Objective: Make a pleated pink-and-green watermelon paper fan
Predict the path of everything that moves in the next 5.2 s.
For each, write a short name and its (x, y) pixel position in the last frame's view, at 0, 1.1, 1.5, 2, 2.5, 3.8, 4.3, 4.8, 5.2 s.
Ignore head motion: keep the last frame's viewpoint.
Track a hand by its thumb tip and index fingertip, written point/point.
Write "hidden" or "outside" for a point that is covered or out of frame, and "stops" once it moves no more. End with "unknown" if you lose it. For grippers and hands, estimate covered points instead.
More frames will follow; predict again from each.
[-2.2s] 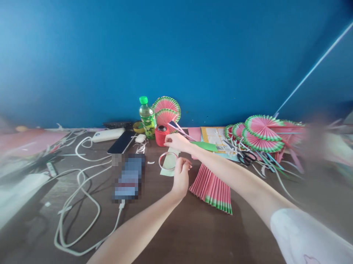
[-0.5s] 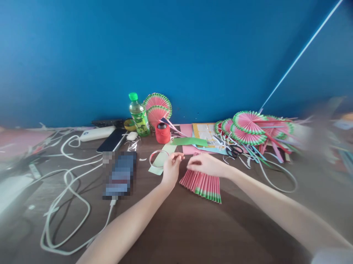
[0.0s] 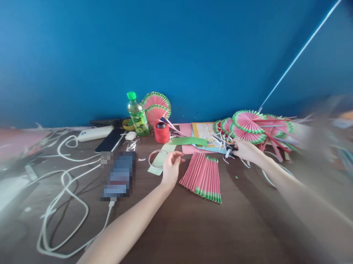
black-handled scissors: (231, 148) (191, 141) (184, 138) (184, 138) (183, 136) (217, 134) (231, 150) (235, 152) (235, 152)
pleated pink paper with green edges: (191, 172) (191, 172) (191, 172) (191, 172) (191, 172) (191, 172) (191, 172) (195, 169) (192, 162)
pleated pink paper with green edges: (210, 178) (210, 178) (210, 178) (210, 178) (210, 178) (210, 178) (210, 178) (203, 169) (199, 163)
left hand: (180, 157)/(181, 155) (179, 159)/(181, 157) (179, 159)/(182, 157) (179, 160)/(182, 158) (179, 160)/(183, 158) (180, 160)/(183, 157) (180, 159)/(183, 157) (189, 164)/(193, 165) (184, 159)/(186, 158)
right hand: (234, 151)/(231, 145) (191, 145)/(193, 146) (183, 142)/(185, 144) (182, 141)/(183, 144) (180, 140)/(185, 142) (217, 140)/(217, 137) (230, 156)/(234, 160) (207, 166)/(206, 167) (198, 157)/(199, 153)

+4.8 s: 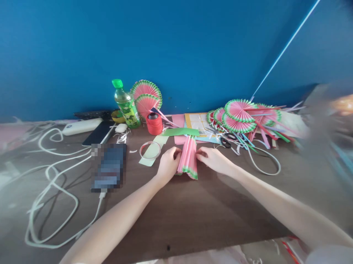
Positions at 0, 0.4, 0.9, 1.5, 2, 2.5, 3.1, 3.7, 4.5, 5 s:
pleated pink paper with green edges: (183, 158) (180, 152) (174, 148) (174, 161) (174, 169) (174, 175) (172, 173) (171, 172) (168, 164) (157, 154)
pleated pink paper with green edges: (191, 158) (187, 151) (191, 148) (193, 159) (196, 170) (195, 176) (194, 175) (194, 174) (189, 168) (189, 158)
left hand: (180, 155)/(184, 155) (175, 150)/(177, 149) (171, 146)/(165, 144) (180, 150)/(179, 144) (183, 152)/(183, 147) (186, 149)/(186, 151) (180, 147)/(181, 150) (178, 145)/(178, 151) (168, 140)/(168, 144) (147, 130)/(147, 134)
right hand: (197, 156)/(197, 157) (189, 147)/(190, 143) (193, 144)/(194, 136) (191, 146)/(188, 141) (188, 152)/(189, 149) (187, 152)/(187, 152) (189, 150)/(191, 154) (189, 148)/(191, 152) (191, 144)/(193, 148) (197, 139)/(200, 142)

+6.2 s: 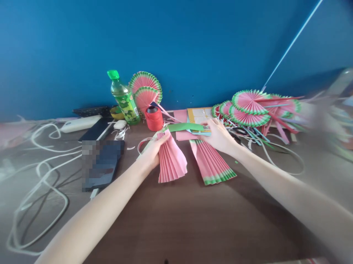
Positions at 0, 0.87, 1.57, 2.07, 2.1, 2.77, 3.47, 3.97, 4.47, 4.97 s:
pleated pink paper with green edges: (170, 158) (171, 160) (171, 161) (169, 164) (169, 164) (168, 172) (175, 170) (176, 171) (174, 173) (173, 172)
pleated pink paper with green edges: (211, 163) (211, 163) (211, 163) (211, 163) (211, 163) (211, 163) (199, 161) (212, 150) (204, 154) (199, 160)
right hand: (197, 136)/(199, 129) (180, 161)/(185, 169) (180, 171)/(181, 173) (179, 177)/(181, 180) (179, 177)/(181, 180) (170, 188)/(177, 189) (195, 158)/(201, 146) (208, 146)/(200, 140) (194, 148)/(193, 148) (191, 146)/(185, 142)

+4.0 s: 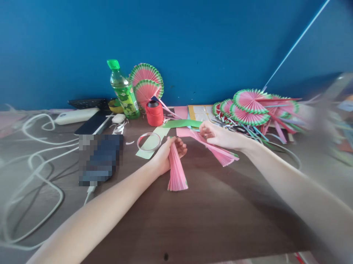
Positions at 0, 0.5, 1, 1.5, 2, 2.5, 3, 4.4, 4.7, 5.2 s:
pleated pink paper with green edges: (176, 166) (175, 168) (174, 168) (173, 169) (174, 169) (174, 169) (174, 169) (174, 152) (177, 150) (179, 162)
pleated pink paper with green edges: (212, 147) (205, 150) (200, 156) (197, 155) (194, 152) (194, 153) (194, 155) (204, 146) (205, 146) (204, 155)
left hand: (176, 137)/(179, 142) (186, 145)/(181, 146) (182, 146)/(181, 145) (186, 144)/(180, 146) (188, 146)/(181, 146) (183, 142)/(182, 144) (183, 137)/(186, 143) (168, 130)/(175, 129) (177, 130)/(178, 129) (184, 137)/(180, 141)
right hand: (208, 143)/(200, 136) (195, 144)/(194, 144) (192, 142)/(186, 138) (189, 142)/(188, 134) (191, 140)/(189, 130) (190, 144)/(190, 137) (189, 145)/(187, 144) (194, 135)/(196, 128) (194, 133)/(197, 127) (192, 142)/(194, 130)

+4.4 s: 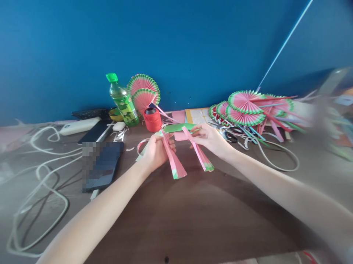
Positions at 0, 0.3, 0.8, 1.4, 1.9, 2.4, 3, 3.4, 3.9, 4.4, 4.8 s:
pleated pink paper with green edges: (172, 156) (175, 155) (177, 166) stops
pleated pink paper with green edges: (199, 150) (198, 150) (199, 158) (199, 160) (198, 160) (199, 162) (198, 163) (198, 165) (196, 167) (194, 167) (193, 167)
left hand: (166, 135)/(172, 135) (174, 135)/(175, 134) (181, 141)/(177, 145) (181, 144)/(176, 147) (181, 144)/(177, 147) (181, 145)/(178, 147) (182, 145)/(180, 141) stops
right hand: (190, 139)/(192, 132) (190, 138)/(192, 131) (189, 146)/(191, 134) (190, 145)/(192, 136) (189, 145)/(192, 136) (187, 147)/(190, 136) (184, 150)/(185, 138) (185, 151)/(184, 139) (184, 153)/(184, 140) (183, 152)/(184, 140) (183, 151)/(181, 141)

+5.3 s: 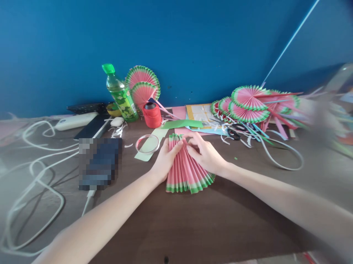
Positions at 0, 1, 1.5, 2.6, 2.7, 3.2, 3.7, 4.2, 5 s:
pleated pink paper with green edges: (195, 166) (196, 161) (195, 163) (193, 165) (193, 165) (192, 165) (187, 165) (184, 165) (177, 165)
left hand: (183, 141)/(182, 139) (182, 140)/(180, 137) (183, 141)/(181, 137) (183, 141)/(181, 137) (183, 141)/(181, 137) (182, 140)/(180, 138) (183, 140)/(178, 143) (185, 139)/(181, 144) (186, 149)/(187, 136)
right hand: (189, 148)/(183, 139) (190, 143)/(187, 135) (187, 144)/(188, 136) (185, 146)/(189, 139) (185, 146)/(187, 140) (184, 146)/(187, 148) (182, 148)/(185, 148) (180, 152)/(182, 150) (187, 156)/(177, 146)

